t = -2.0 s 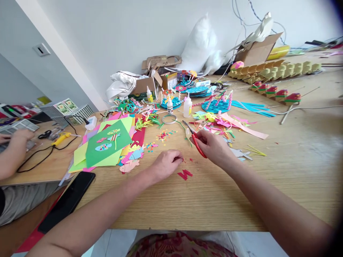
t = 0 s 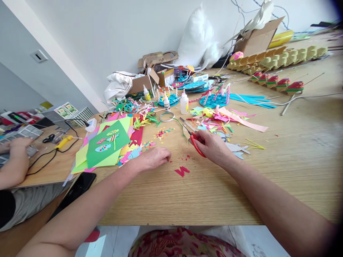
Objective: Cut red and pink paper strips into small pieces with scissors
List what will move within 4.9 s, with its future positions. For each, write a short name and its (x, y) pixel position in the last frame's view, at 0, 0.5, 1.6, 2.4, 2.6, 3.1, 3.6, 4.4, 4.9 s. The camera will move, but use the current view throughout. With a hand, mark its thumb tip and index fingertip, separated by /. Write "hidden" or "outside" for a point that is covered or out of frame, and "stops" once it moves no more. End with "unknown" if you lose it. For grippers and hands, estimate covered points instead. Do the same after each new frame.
left hand: (167, 160)/(168, 162) (165, 160)/(165, 162) (167, 160)/(168, 163) (170, 160)/(171, 163) (170, 161)/(170, 164) (158, 134)/(159, 136) (158, 133)/(160, 135) (168, 161)/(167, 163) (164, 152)/(166, 154)

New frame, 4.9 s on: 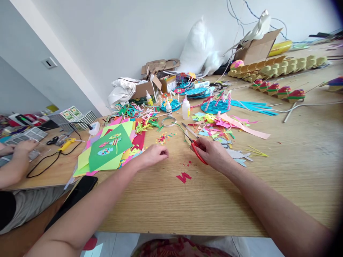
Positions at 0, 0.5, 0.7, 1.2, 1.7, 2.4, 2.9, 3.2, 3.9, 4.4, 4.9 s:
red-handled scissors: (195, 147) (195, 147) (195, 146) (194, 147) (194, 147) (195, 147) (195, 146) (194, 146) (185, 158) (185, 156) (198, 172)
small red paper strip: (186, 176) (186, 176) (186, 176) (186, 176) (186, 176) (186, 176) (187, 176) (186, 174) (180, 162) (180, 162) (175, 157)
left hand: (165, 157)/(167, 159) (162, 136)/(163, 139) (162, 136)/(161, 138) (164, 151)/(165, 154) (160, 138)/(162, 140) (181, 170)/(185, 169) (186, 175)/(186, 177) (186, 173)/(185, 176) (179, 166)/(180, 164) (180, 164)/(182, 165) (177, 159)/(177, 161)
right hand: (192, 146)/(196, 150) (193, 145)/(196, 150) (193, 145)/(197, 150) (192, 146)/(197, 151) (192, 146)/(197, 151) (193, 146)/(198, 150) (193, 145)/(197, 150) (193, 145)/(197, 150) (179, 166)/(182, 161) (181, 162)/(183, 158) (189, 169)/(195, 176)

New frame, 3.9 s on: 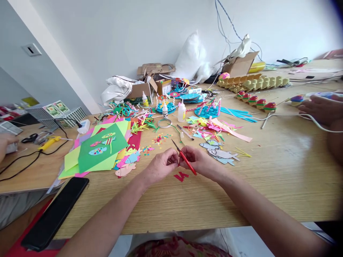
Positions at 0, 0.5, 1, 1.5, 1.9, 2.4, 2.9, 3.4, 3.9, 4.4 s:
red-handled scissors: (183, 157) (185, 155) (197, 170) (196, 178) (196, 178) (197, 178) (196, 179) (184, 178) (177, 164) (174, 157)
small red paper strip: (178, 161) (179, 161) (176, 157) (177, 159) (178, 160) (178, 161) (178, 161) (166, 163) (163, 162) (167, 164)
left hand: (178, 165)/(179, 163) (179, 163)/(181, 165) (177, 158)/(177, 160) (178, 159)/(178, 162) (178, 160)/(178, 163) (180, 162)/(179, 164) (178, 162)/(178, 163) (166, 164)/(166, 165) (165, 163)/(164, 166) (170, 165)/(168, 170)
right hand: (178, 165)/(180, 160) (180, 161)/(182, 157) (189, 167)/(193, 174) (188, 175)/(194, 184) (187, 176)/(195, 184) (187, 176)/(197, 185) (186, 175)/(195, 184) (175, 177)/(184, 182) (169, 171)/(175, 169) (168, 165)/(171, 159)

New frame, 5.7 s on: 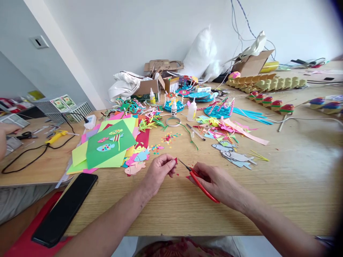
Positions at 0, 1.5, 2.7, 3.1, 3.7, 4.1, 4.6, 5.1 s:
red-handled scissors: (195, 177) (193, 170) (183, 161) (184, 159) (193, 170) (190, 176) stops
small red paper strip: (176, 161) (176, 164) (179, 170) (179, 168) (175, 161) (174, 159) (174, 161) (174, 162)
left hand: (177, 162)/(176, 165) (179, 165)/(177, 168) (178, 170)/(180, 173) (179, 170)/(179, 171) (176, 162)/(176, 166) stops
right hand: (191, 175)/(196, 182) (187, 173)/(192, 173) (181, 167)/(181, 164) (181, 166)/(182, 162) (189, 169)/(194, 175) (187, 173)/(194, 180) (187, 174)/(193, 180) (189, 172)/(195, 179)

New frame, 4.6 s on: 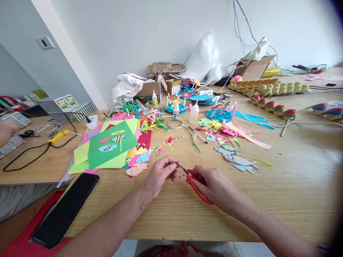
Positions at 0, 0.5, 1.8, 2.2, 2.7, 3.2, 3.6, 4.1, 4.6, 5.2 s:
red-handled scissors: (193, 179) (195, 178) (216, 147) (214, 150) stops
left hand: (178, 165)/(177, 168) (178, 165)/(177, 168) (197, 161)/(198, 164) (174, 169)/(175, 172) (175, 170)/(176, 174) (176, 170)/(175, 172) (176, 171)/(174, 174) (178, 174)/(176, 177) stops
right hand: (190, 177)/(196, 183) (192, 175)/(197, 183) (214, 145)/(214, 150) (211, 147)/(211, 151) (210, 148)/(210, 152) stops

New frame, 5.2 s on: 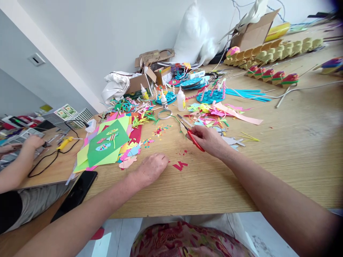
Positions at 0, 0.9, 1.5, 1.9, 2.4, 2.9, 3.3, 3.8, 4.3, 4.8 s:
left hand: (164, 162)/(163, 166) (162, 163)/(164, 166) (169, 159)/(167, 163) (168, 161)/(166, 164) (166, 159)/(167, 163) (155, 127)/(157, 128) (155, 128)/(158, 129) (155, 128)/(159, 129) (161, 133)/(163, 134) (180, 164)/(183, 164)

